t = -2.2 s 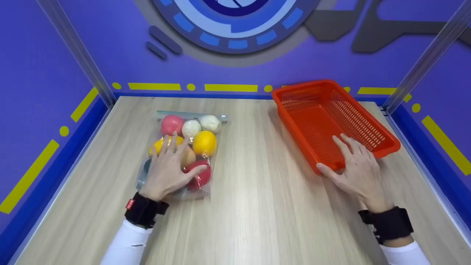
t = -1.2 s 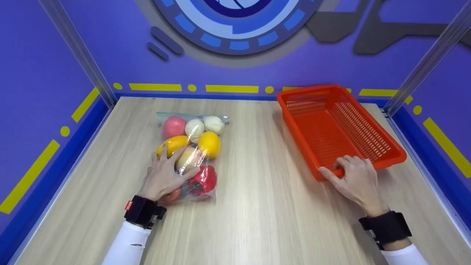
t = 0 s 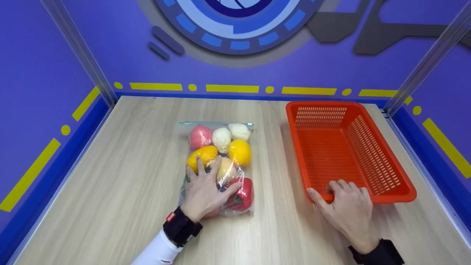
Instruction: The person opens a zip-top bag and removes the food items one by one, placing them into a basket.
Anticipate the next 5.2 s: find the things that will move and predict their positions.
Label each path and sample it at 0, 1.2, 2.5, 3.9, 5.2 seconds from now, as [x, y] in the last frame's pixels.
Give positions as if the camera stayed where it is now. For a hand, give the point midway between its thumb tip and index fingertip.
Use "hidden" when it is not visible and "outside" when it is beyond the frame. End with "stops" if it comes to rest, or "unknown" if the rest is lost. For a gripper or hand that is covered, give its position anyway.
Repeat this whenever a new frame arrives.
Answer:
white steamed bun: [239, 131] [244, 134] [245, 135] [252, 137] [238, 156]
white steamed bun: [222, 138] [226, 139] [225, 140] [241, 165] [214, 179]
round orange: [239, 152] [245, 153] [242, 158] [246, 187] [238, 186]
pinkish-red apple: [201, 137] [205, 138] [204, 138] [216, 144] [207, 160]
left hand: [233, 171] [197, 143] [196, 148] [198, 155] [184, 150]
right hand: [321, 197] [251, 150] [253, 146] [282, 135] [278, 159]

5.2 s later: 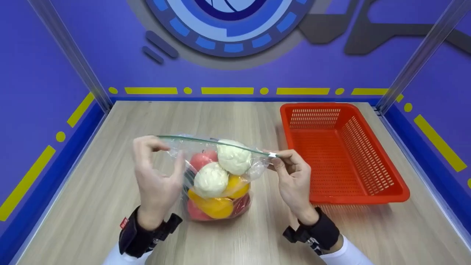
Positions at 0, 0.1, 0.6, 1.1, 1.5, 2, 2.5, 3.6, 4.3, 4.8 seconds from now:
clear zip-top bag of food: [218, 177] [218, 177] [206, 174] [206, 174] [208, 176] [217, 179] [221, 179] [223, 180] [222, 180] [226, 181]
white steamed bun: [234, 157] [232, 157] [224, 146] [221, 147] [226, 147] [233, 157] stops
white steamed bun: [211, 180] [211, 180] [202, 177] [201, 177] [197, 178] [218, 185] [213, 186] [219, 186] stops
left hand: [181, 153] [199, 153] [265, 167] [266, 169] [254, 167] [233, 159] [210, 157] [191, 163] [197, 163] [223, 156]
right hand: [274, 159] [273, 161] [267, 168] [267, 169] [271, 168] [280, 168] [291, 166] [292, 159] [247, 163] [244, 182]

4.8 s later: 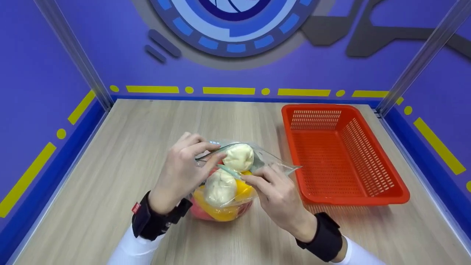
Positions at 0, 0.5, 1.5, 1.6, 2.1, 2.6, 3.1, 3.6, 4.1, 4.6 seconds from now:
white steamed bun: [238, 157] [237, 156] [233, 156] [232, 155] [242, 162] [281, 168] [314, 155] [319, 142] [306, 137] [302, 140]
right hand: [247, 181] [248, 204] [229, 163] [230, 164] [239, 170] [281, 175] [315, 158] [319, 146] [307, 140] [302, 141]

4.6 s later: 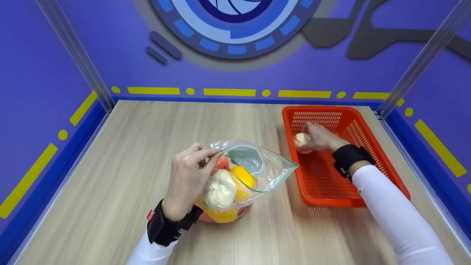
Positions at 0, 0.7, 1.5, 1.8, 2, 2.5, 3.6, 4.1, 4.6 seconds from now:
white steamed bun: [220, 189] [220, 189] [220, 189] [218, 198] [216, 199] [232, 180] [313, 134] [323, 130] [320, 135]
right hand: [302, 143] [294, 140] [237, 181] [223, 191] [218, 192] [235, 181] [312, 138] [322, 133] [320, 137]

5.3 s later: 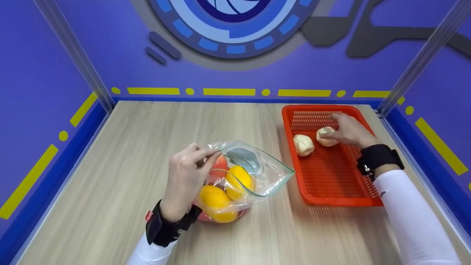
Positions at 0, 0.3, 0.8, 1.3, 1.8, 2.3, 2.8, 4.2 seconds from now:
round orange: [238, 182] [238, 182] [238, 182] [238, 182] [234, 190] [235, 190] [237, 187] [324, 153]
right hand: [324, 130] [317, 123] [279, 160] [236, 182] [231, 190] [229, 196] [231, 193] [315, 160]

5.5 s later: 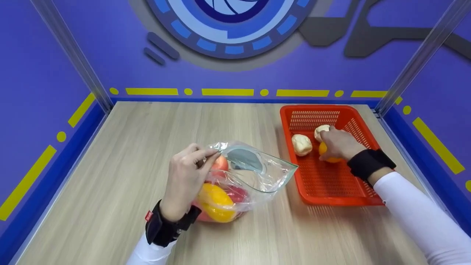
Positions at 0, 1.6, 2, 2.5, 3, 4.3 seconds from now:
clear zip-top bag of food: [235, 180] [233, 182] [230, 182] [229, 180] [230, 167] [235, 164]
round orange: [330, 151] [353, 177] [353, 177] [353, 177] [353, 177] hidden
pinkish-red apple: [219, 165] [219, 165] [217, 164] [215, 163] [213, 145] [304, 155]
right hand: [322, 154] [225, 164] [221, 168] [214, 163] [215, 150] [300, 158]

